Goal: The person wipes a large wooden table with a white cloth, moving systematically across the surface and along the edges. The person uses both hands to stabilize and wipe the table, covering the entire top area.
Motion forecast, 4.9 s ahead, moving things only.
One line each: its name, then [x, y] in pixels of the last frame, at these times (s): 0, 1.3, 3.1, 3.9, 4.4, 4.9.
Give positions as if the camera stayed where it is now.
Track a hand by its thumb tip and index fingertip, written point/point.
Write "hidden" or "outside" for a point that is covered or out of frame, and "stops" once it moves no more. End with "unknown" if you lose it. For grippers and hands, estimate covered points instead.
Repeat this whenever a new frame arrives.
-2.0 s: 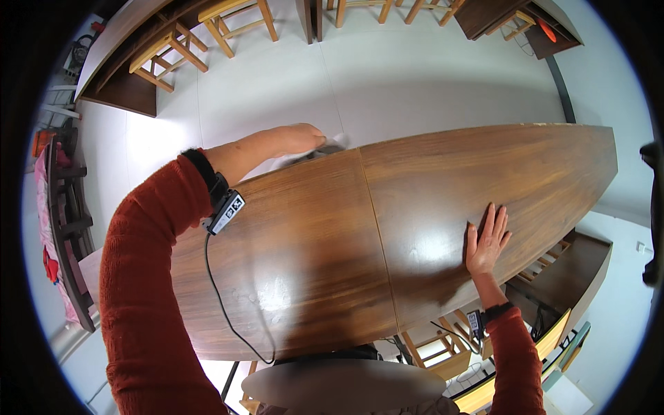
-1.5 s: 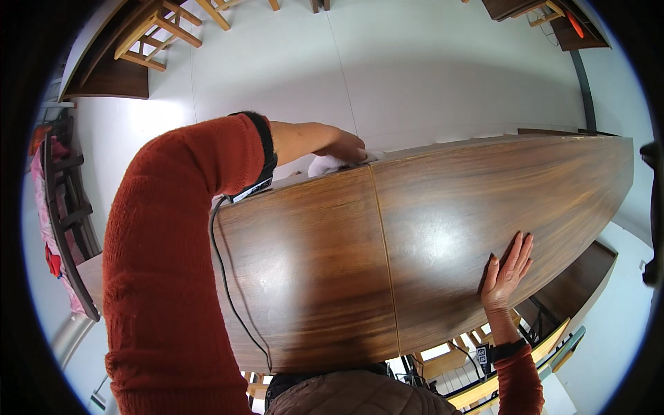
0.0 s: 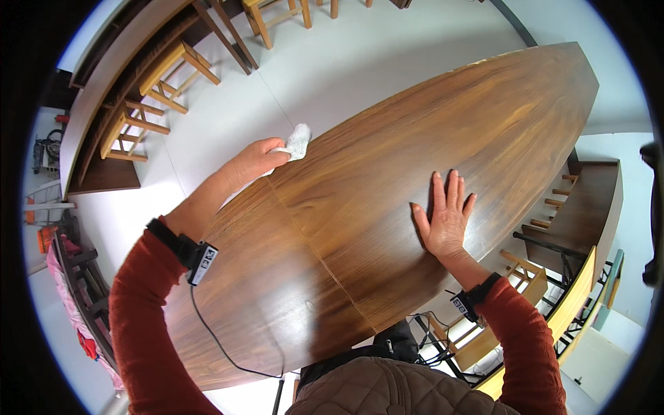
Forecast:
white cloth: [295, 145] [340, 102] [402, 68] [414, 67] [485, 49] [466, 49]
left hand: [289, 160]/[287, 158] [348, 97]/[330, 97] [408, 64]/[396, 64] [431, 56]/[413, 58] [488, 48]/[475, 49] [472, 48]/[457, 50]
right hand: [415, 207]/[439, 175] [481, 181]/[493, 156] [535, 135]/[543, 116] [539, 137]/[540, 117] [547, 114]/[552, 98] [545, 113]/[549, 99]

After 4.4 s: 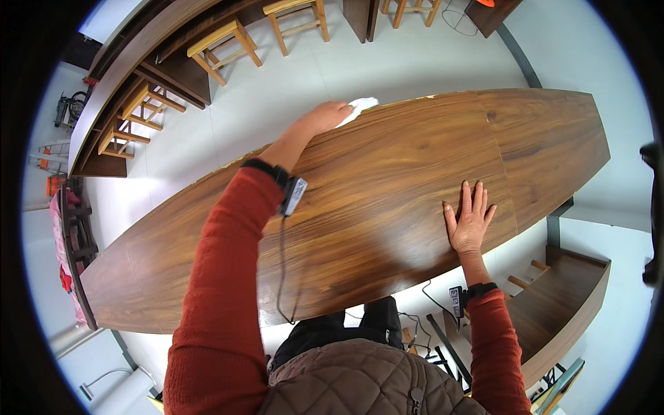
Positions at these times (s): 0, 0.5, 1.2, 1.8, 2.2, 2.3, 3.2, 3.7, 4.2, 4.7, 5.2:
white cloth: [356, 109] [329, 112] [370, 98] [417, 82] [429, 86] [383, 98] [449, 81] [439, 72] [475, 72] [498, 81] [441, 82]
left hand: [350, 109]/[346, 109] [332, 110]/[320, 113] [372, 97]/[362, 97] [419, 81]/[407, 82] [426, 88]/[409, 88] [399, 92]/[381, 94] [445, 84]/[437, 82] [444, 73]/[430, 69] [474, 75]/[460, 69] [494, 83]/[481, 82] [450, 78]/[430, 79]
right hand: [446, 205]/[467, 182] [433, 207]/[457, 184] [448, 209]/[469, 181] [477, 192]/[489, 168] [475, 193]/[488, 168] [474, 194]/[488, 169] [478, 196]/[491, 170] [556, 177]/[563, 161] [549, 177]/[554, 162] [556, 167]/[563, 152] [556, 166]/[563, 152]

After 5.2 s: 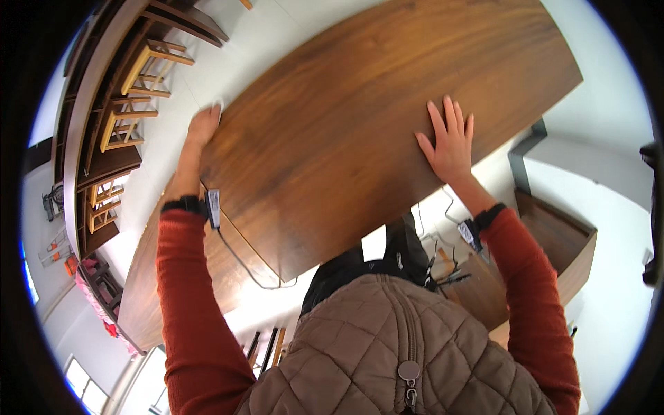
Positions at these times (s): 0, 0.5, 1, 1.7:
white cloth: [220, 107] [240, 71] [317, 24] [367, 6]
left hand: [219, 102]/[215, 108] [230, 85]/[229, 77] [308, 30]/[300, 34] [354, 14]/[345, 12]
right hand: [419, 133]/[432, 104] [413, 130]/[428, 95] [462, 111]/[475, 83] [455, 116]/[468, 88]

